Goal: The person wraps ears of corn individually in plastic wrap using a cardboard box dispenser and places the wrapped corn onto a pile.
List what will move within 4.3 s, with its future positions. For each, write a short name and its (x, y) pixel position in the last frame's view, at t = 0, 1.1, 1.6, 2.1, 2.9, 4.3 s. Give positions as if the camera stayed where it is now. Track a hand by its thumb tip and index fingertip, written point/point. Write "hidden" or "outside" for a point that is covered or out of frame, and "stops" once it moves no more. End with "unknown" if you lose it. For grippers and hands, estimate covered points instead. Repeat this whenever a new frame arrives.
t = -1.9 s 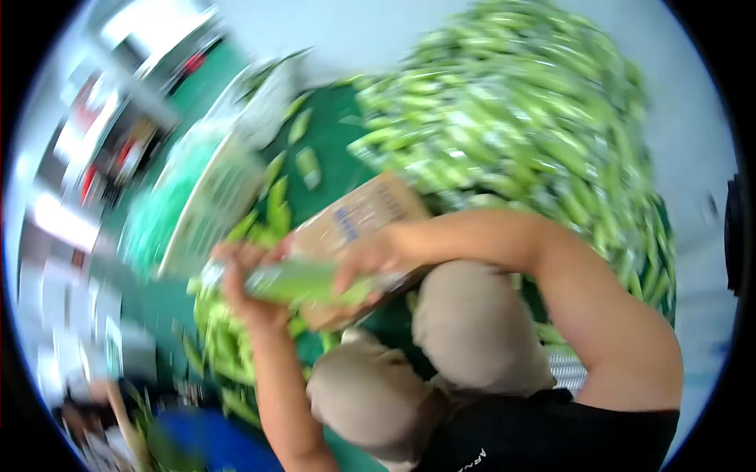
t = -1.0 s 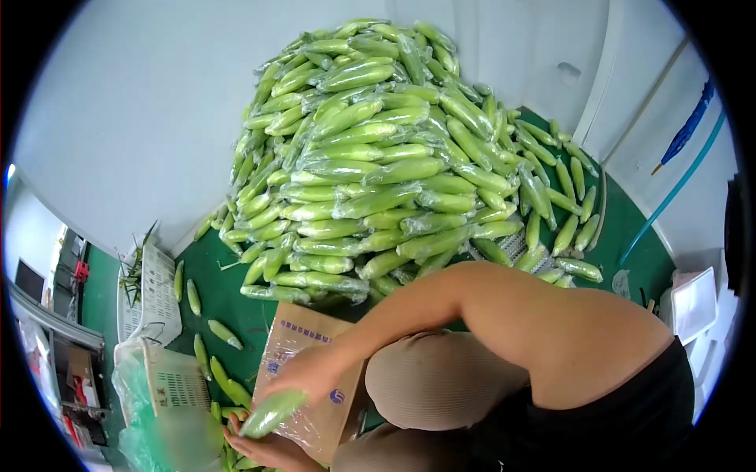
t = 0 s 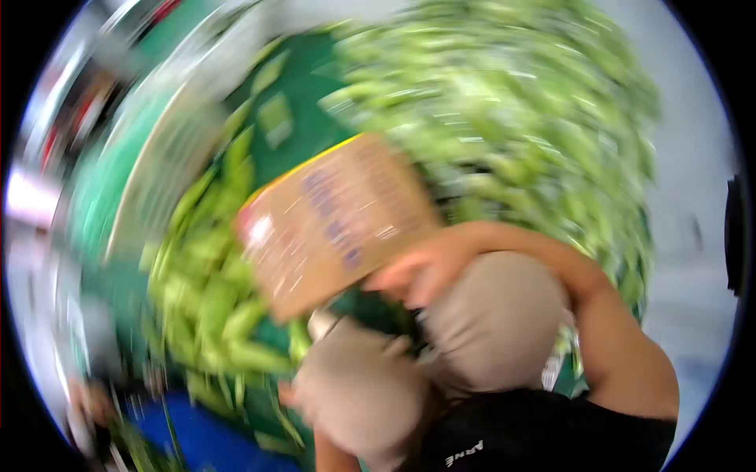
green ear of corn: hidden (261, 395) (212, 312) (332, 229) (320, 230) (314, 244)
left hand: (312, 374)/(295, 372) (260, 398)/(267, 381) (253, 339)/(231, 318) (312, 249)/(311, 219) (314, 252)/(301, 220) (288, 273)/(277, 264)
right hand: (404, 291)/(374, 277) (434, 289)/(410, 280) (422, 304)/(395, 294) (390, 240)/(369, 227) (338, 232)/(321, 211) (353, 246)/(331, 226)

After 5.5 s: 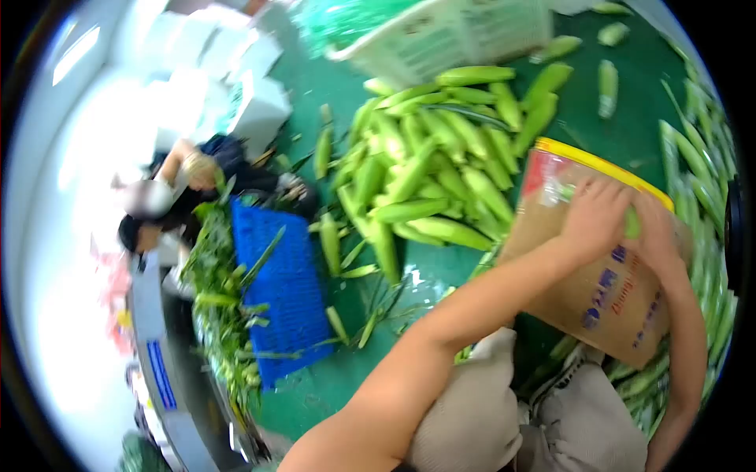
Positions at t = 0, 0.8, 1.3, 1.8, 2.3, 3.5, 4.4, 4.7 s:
green ear of corn: (614, 215) (619, 272) (531, 387) (554, 368) (520, 418) hidden hidden hidden
clear plastic wrap: (597, 195) (597, 206) (588, 224) (603, 218) stops
left hand: (619, 215)/(628, 193) (599, 283)/(610, 256) (515, 395)/(536, 380) (534, 378)/(556, 346) (495, 452)/(527, 386) (610, 424)/(623, 406) (184, 424)/(179, 404) (341, 293)/(348, 287)
right hand: (622, 240)/(631, 194) (616, 227)/(605, 193) (598, 244)/(593, 208) (563, 405)/(575, 341) (573, 424)/(538, 412) unknown

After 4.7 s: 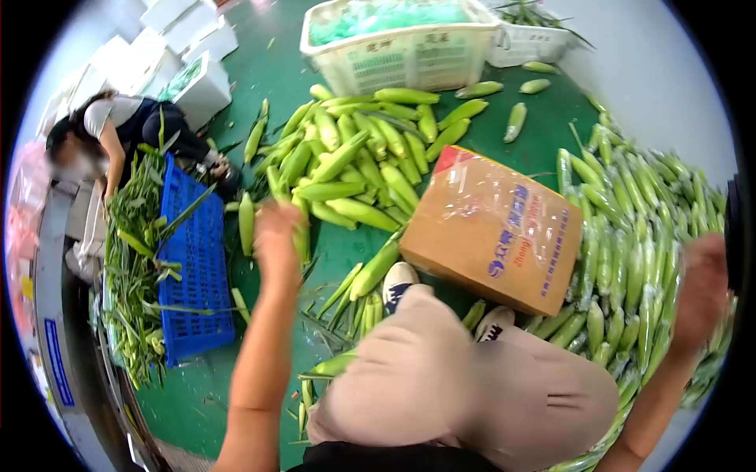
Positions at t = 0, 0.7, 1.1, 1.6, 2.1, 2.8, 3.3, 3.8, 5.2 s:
green ear of corn: (376, 269) (354, 278) (383, 205) (523, 204) (516, 199) (501, 199) (490, 239) (511, 187) (461, 305)
clear plastic wrap: (502, 203) (502, 203) (502, 203) (507, 206) (506, 198) (495, 197) (502, 207) (509, 185) (501, 207)
left hand: (285, 214)/(291, 211) (353, 279)/(360, 270) (389, 228)/(379, 195) (509, 210)/(527, 189) (512, 209)/(526, 184) (454, 201)/(458, 184) (497, 232)/(497, 214) (515, 184)/(529, 160) (462, 295)/(486, 281)
right hand: (635, 284)/(637, 261) (550, 313)/(547, 307) (545, 275)/(543, 257) (542, 256)/(542, 238) (538, 201)/(537, 188) (515, 219)/(530, 198) (501, 260)/(513, 231) (513, 204)/(523, 183) (495, 339)/(481, 320)

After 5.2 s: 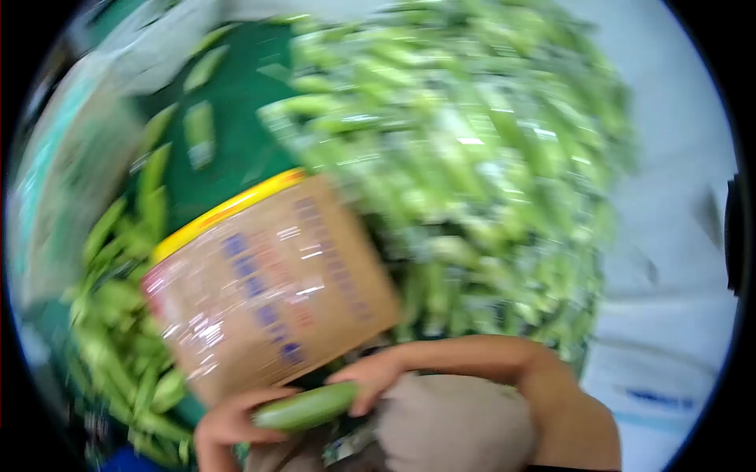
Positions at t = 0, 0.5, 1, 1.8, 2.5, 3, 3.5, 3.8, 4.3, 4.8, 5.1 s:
green ear of corn: (305, 408) (267, 284) (544, 138) stops
green ear of corn: hidden hidden hidden outside (216, 276) (222, 273) (207, 270) (209, 253) (232, 308) (227, 283) (206, 236)
clear plastic wrap: (242, 283) (242, 283) (242, 283) (242, 283) (242, 283) (236, 264) (223, 271) (205, 283) (208, 287) (201, 268) (196, 240)
left hand: (287, 441)/(292, 393) (258, 370)/(242, 341) (277, 408)/(267, 403) outside (162, 277)/(182, 266) (171, 287)/(174, 276) (175, 273)/(182, 268) (216, 336)/(175, 308) (161, 349)/(161, 343) (220, 274)/(202, 266) (198, 234)/(181, 211)
right hand: (361, 418)/(334, 404) (329, 360)/(320, 350) (587, 141)/(597, 143) (314, 354)/(300, 343) (306, 223)/(311, 203) (337, 251)/(332, 248) (243, 281)/(231, 223) (258, 263)/(241, 224) (281, 314)/(245, 282) (249, 308)/(221, 264) (231, 251)/(212, 212)

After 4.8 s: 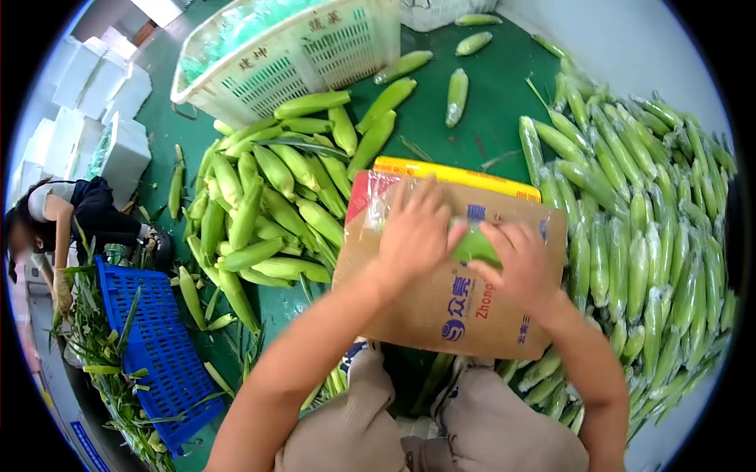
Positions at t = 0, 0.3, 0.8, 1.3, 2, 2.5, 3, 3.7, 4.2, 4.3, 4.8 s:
green ear of corn: (463, 241) (470, 192) (468, 289) (428, 406) (445, 343) hidden hidden hidden hidden hidden hidden
green ear of corn: hidden hidden hidden hidden hidden hidden hidden (487, 251) (466, 241) (461, 234) (454, 253)
clear plastic wrap: (449, 212) (460, 188) (460, 233) (458, 232) (492, 244) (492, 244) (492, 244) (460, 233) (447, 232) (449, 229) (446, 224)
left hand: (460, 229)/(442, 210) (469, 185)/(470, 157) (450, 297)/(460, 275) (402, 417)/(413, 396) (407, 322)/(446, 288) (286, 238)/(265, 220) (250, 260)/(242, 234) (447, 262)/(480, 229) (452, 266)/(470, 209) (449, 253)/(452, 183) (352, 249)/(355, 241)
right hand: (469, 274)/(480, 225) (475, 218)/(485, 177) (486, 235)/(470, 212) (449, 274)/(439, 233) (432, 371)/(436, 307) unknown

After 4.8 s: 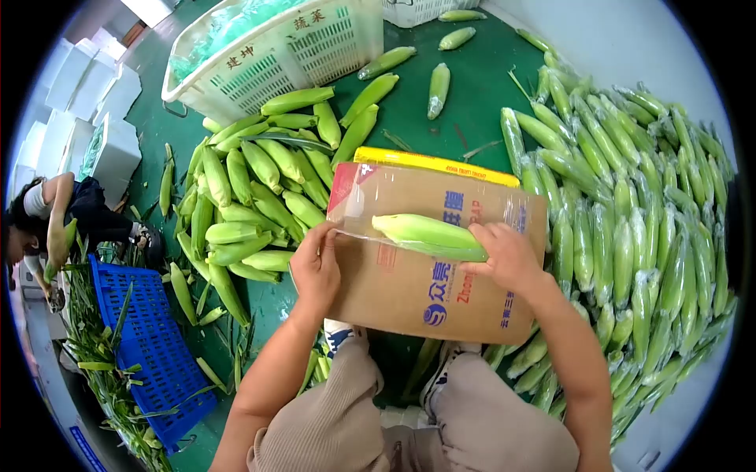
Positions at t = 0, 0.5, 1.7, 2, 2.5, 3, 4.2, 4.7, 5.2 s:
green ear of corn: (432, 237) (432, 198) (410, 387) (367, 400) (318, 431) (421, 403) hidden hidden hidden
clear plastic wrap: (425, 210) (432, 191) (412, 206) (433, 213) stops
left hand: (333, 233)/(335, 226) (437, 150)/(428, 130) (369, 407)/(386, 383) (340, 416)/(343, 376) (262, 447)/(253, 427) outside (407, 398)/(419, 376) (287, 380)/(277, 369) (298, 391)/(283, 374)
right hand: (462, 269)/(473, 229) (450, 235)/(458, 185) (431, 247)/(424, 207) (402, 439)/(382, 357) (369, 443)/(350, 396) (558, 252)/(489, 244) (722, 303)/(726, 280) (573, 448)/(532, 439) (537, 453)/(501, 454)

